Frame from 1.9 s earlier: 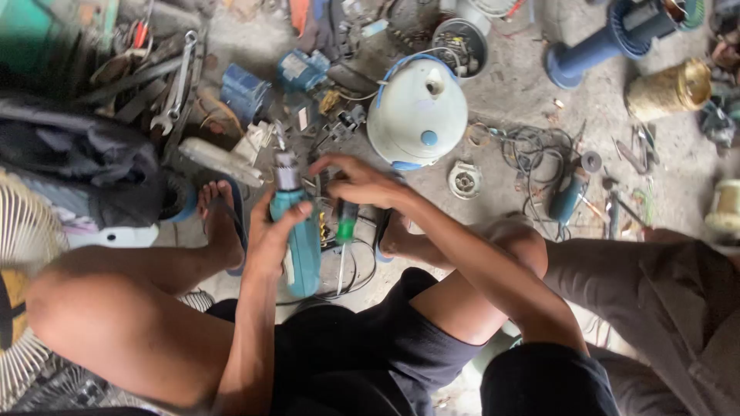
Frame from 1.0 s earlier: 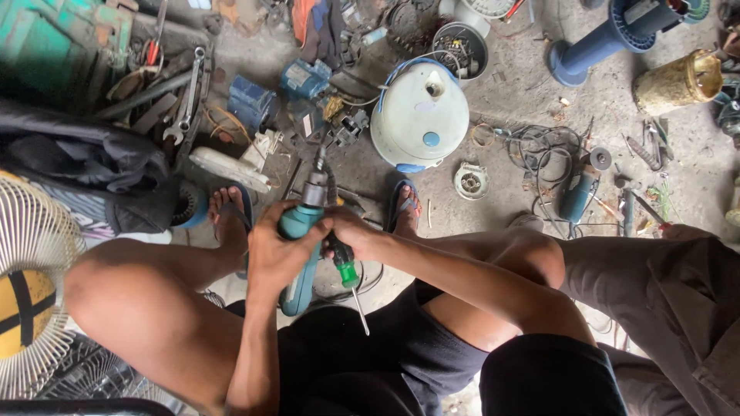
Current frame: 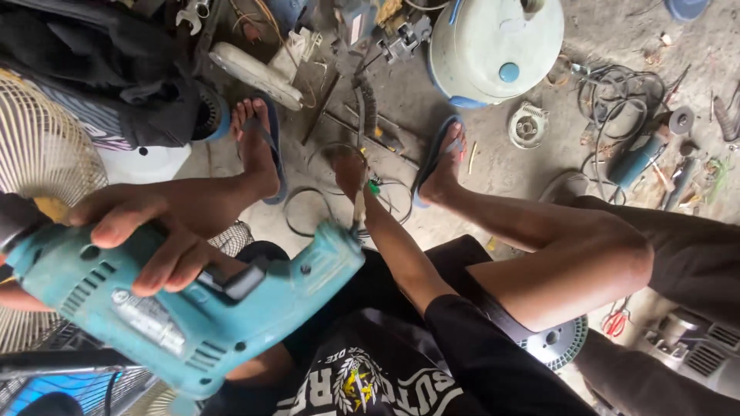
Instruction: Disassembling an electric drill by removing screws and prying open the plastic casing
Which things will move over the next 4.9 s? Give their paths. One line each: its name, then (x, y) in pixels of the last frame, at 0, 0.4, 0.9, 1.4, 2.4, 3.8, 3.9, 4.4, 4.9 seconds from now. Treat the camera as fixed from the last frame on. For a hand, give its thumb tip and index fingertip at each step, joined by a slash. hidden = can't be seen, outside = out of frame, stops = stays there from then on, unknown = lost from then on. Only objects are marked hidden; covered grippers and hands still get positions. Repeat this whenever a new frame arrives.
teal electric drill: (156, 300) (154, 290) (276, 259) (404, 228) (410, 195) (412, 192) (412, 188) (423, 195) (421, 191)
green and black handled screwdriver: (371, 185) (398, 170) (554, 88) outside outside outside outside outside (629, 381)
left hand: (64, 251)/(142, 190) (41, 263)/(88, 206) (159, 244)/(219, 177) (335, 173)/(408, 150) (332, 168)/(385, 123) (341, 170)/(393, 125) (342, 170)/(393, 125) (349, 163)/(402, 124) (347, 165)/(400, 123)
right hand: (338, 172)/(343, 161) (341, 160)/(345, 151) outside unknown

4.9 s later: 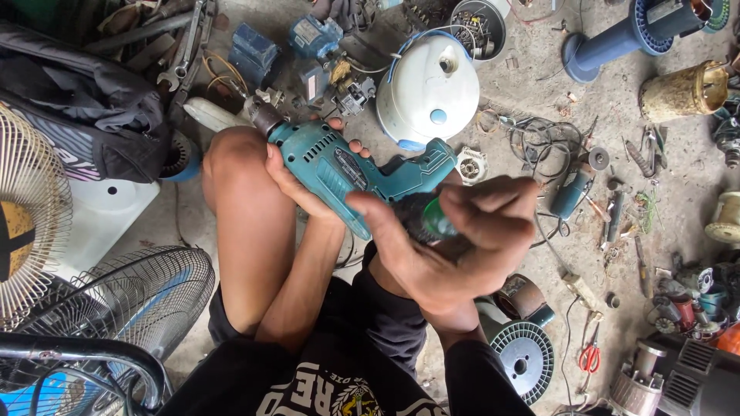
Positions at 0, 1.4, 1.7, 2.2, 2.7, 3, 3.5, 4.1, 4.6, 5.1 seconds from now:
teal electric drill: (338, 173) (334, 170) (341, 177) (348, 181) (345, 181) (344, 184) (339, 177) (331, 169) (300, 199) (279, 198)
green and black handled screwdriver: (423, 218) (395, 214) (407, 237) (411, 279) (390, 297) (391, 301) (389, 284) (399, 243) (379, 236) (348, 247)
left hand: (273, 150)/(315, 121) (272, 153)/(315, 124) (276, 153)/(320, 125) (280, 157)/(324, 125) (278, 159)/(322, 123) (275, 159)/(320, 120) (267, 158)/(314, 121) (277, 150)/(320, 124) (274, 182)/(285, 148) (276, 196)/(298, 190)
right hand: (357, 207)/(449, 204) (413, 235)/(407, 195) (419, 258)/(410, 215) (418, 340)/(415, 278) (412, 328)/(361, 289) (435, 362)/(375, 287) (416, 321)/(372, 277) (400, 276)/(409, 222) (396, 257)/(391, 208) (334, 277)/(341, 243)

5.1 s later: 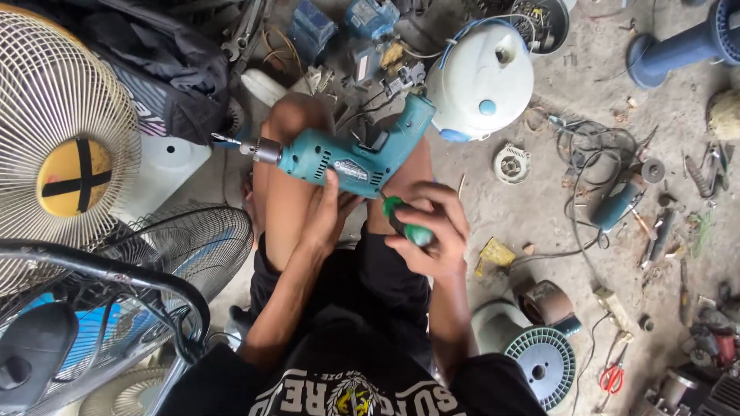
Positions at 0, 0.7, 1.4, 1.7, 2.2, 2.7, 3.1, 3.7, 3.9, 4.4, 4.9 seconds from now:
teal electric drill: (341, 163) (360, 143) (361, 149) stops
green and black handled screwdriver: (401, 216) (399, 201) (417, 209) (414, 222) (402, 234) (385, 234) (397, 237) stops
left hand: (329, 166)/(347, 165) (374, 199)/(365, 205) (391, 191)/(391, 150) (391, 186)/(393, 148) (398, 194)/(394, 148) (385, 233)/(397, 204) (392, 216)/(401, 205) (402, 219)/(403, 200) (399, 210)/(394, 206) (403, 242)/(412, 207) (404, 238)/(396, 215)
right hand: (385, 242)/(395, 211) (390, 212)/(397, 184) (406, 223)/(419, 215) (397, 229)/(397, 227) (380, 250)/(406, 242) (363, 256)/(375, 264) (379, 267)/(392, 262) (387, 249)/(401, 238) (388, 253)/(397, 239) (392, 246)/(399, 241) (379, 256)/(399, 243)

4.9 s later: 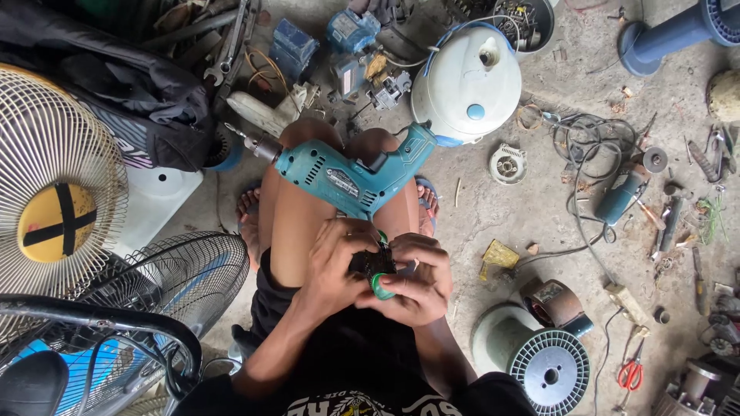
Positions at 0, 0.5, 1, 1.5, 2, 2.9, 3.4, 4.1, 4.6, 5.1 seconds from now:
teal electric drill: (341, 177) (341, 177) (341, 177) (341, 177) (341, 177) (341, 177) (341, 177) (349, 188) (348, 179) (362, 174)
green and black handled screwdriver: (380, 268) (375, 271) (380, 282) (377, 276) (374, 280) (379, 272) (372, 276) (382, 265) (404, 207) (426, 193)
left hand: (387, 270)/(377, 246) (387, 260)/(378, 237) (393, 287)/(403, 247) (392, 279)/(377, 248) (374, 294)/(386, 237) (382, 268)/(386, 241) (381, 274)/(379, 243) (359, 232)/(376, 175) (382, 195)/(346, 146) (378, 177)/(367, 129)
right hand: (359, 294)/(379, 279) (383, 297)/(371, 271) (364, 284)/(380, 268) (363, 297)/(375, 273) (360, 295)/(382, 276) (376, 293)/(391, 270) (364, 294)/(387, 275) (369, 290)/(374, 257) (411, 224)/(396, 188) (417, 192)/(412, 156)

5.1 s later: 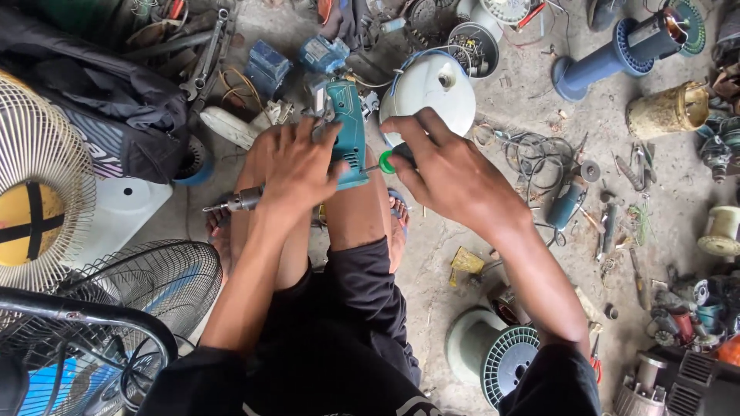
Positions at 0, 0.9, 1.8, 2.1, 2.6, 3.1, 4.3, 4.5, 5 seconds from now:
teal electric drill: (338, 159) (330, 170) (337, 171) (338, 170) (338, 172) (339, 173) (327, 182) stops
green and black handled screwdriver: (399, 159) (392, 154) (398, 164) (398, 166) (399, 166) (399, 166) (414, 160) (416, 160) (462, 172)
left hand: (353, 161)/(341, 119) (372, 127)/(365, 120) (369, 130)/(370, 118) (369, 129)/(369, 117) (367, 129)/(369, 120) (366, 138)/(381, 132) (367, 183)/(364, 172) (369, 186)/(365, 170) (375, 182)/(373, 170)
right hand: (391, 158)/(385, 127) (376, 166)/(372, 117) (410, 179)/(384, 142) (398, 160)/(388, 126) (411, 173)/(382, 138) (413, 184)/(384, 138) (385, 166)/(400, 135) (422, 154)/(448, 135) (435, 155)/(444, 159)

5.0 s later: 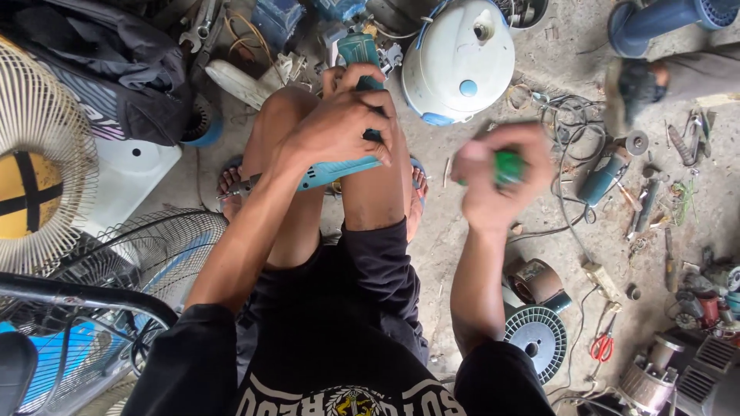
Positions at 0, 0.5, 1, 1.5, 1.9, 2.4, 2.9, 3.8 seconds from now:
teal electric drill: (335, 165) (349, 156) (345, 149) (329, 174) (309, 150) (316, 172) (349, 198) (325, 201)
green and black handled screwdriver: (497, 168) (416, 168) (436, 171) hidden hidden hidden (420, 182) (458, 282)
left hand: (392, 163)/(390, 149) (401, 132)/(386, 144) (357, 70)/(350, 62) (363, 139)/(338, 133) (350, 114)/(325, 117) (362, 135)/(325, 129) (308, 92)/(318, 138) (336, 202)/(317, 172)
right hand: (466, 145)/(476, 149) (380, 166)/(395, 148) (413, 156)/(418, 149) (385, 154)/(389, 155) (367, 140)/(364, 141) (398, 117)/(392, 102) (406, 214)/(356, 163) (415, 267)/(416, 254)

